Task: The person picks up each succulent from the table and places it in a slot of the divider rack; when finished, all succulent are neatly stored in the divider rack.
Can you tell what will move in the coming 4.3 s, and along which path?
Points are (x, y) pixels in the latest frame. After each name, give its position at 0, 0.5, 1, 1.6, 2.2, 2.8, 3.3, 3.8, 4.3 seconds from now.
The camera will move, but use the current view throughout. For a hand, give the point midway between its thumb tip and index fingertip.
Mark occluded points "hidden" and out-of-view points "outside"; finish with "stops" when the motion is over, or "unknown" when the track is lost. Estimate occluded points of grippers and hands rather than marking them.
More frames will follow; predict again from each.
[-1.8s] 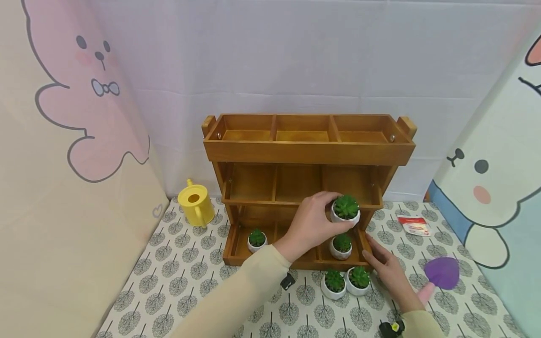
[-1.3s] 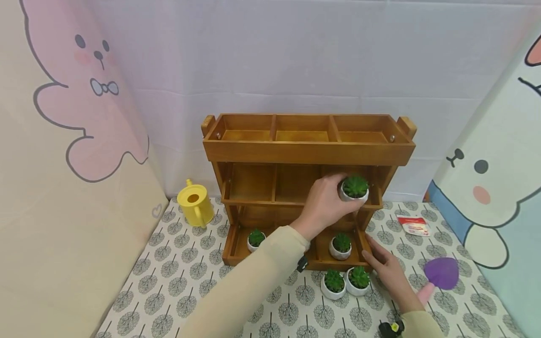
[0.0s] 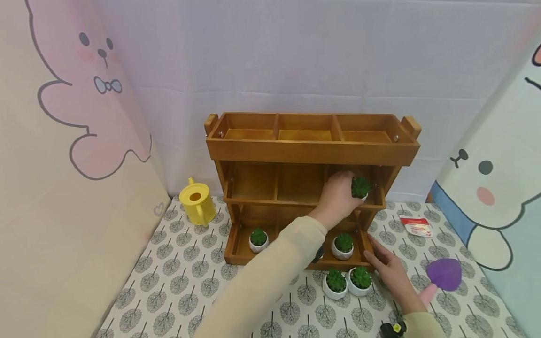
left hand: (359, 190) (354, 193) (354, 190) (347, 193) (341, 213) (333, 238) (332, 260) (333, 277) (335, 282)

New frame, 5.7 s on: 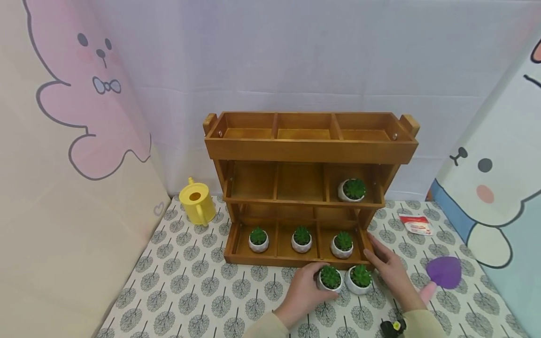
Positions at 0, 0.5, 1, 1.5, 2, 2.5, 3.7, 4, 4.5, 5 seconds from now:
green succulent in white pot: (330, 280) (326, 277) (317, 264) (309, 243) (304, 222) (300, 200) (303, 187) stops
left hand: (334, 280) (331, 277) (320, 262) (313, 242) (307, 222) (303, 199) (305, 188) (305, 187) (304, 188) (300, 187)

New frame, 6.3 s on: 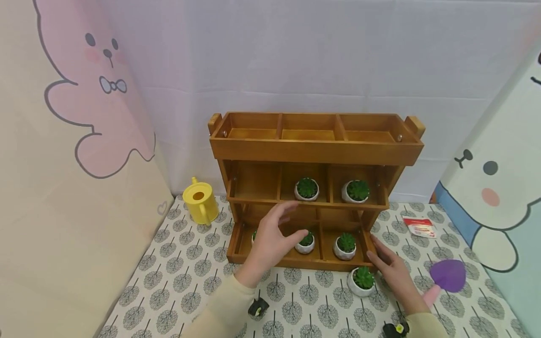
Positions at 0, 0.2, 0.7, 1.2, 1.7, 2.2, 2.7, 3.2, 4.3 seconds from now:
left hand: (302, 217) (306, 225) (317, 245) (331, 266) (349, 281) (356, 282) (366, 285) (372, 287) (357, 285)

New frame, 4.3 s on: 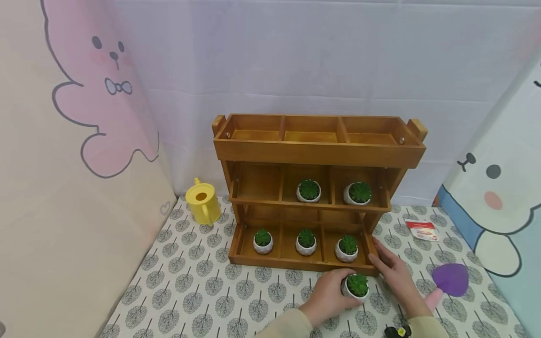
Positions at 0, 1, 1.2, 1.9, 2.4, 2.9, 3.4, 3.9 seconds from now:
green succulent in white pot: (356, 287) (321, 268) (313, 262) (285, 237) (269, 217) (257, 192) (258, 182) (259, 183)
left hand: (359, 287) (323, 267) (316, 261) (288, 236) (270, 217) (258, 193) (259, 182) (260, 184)

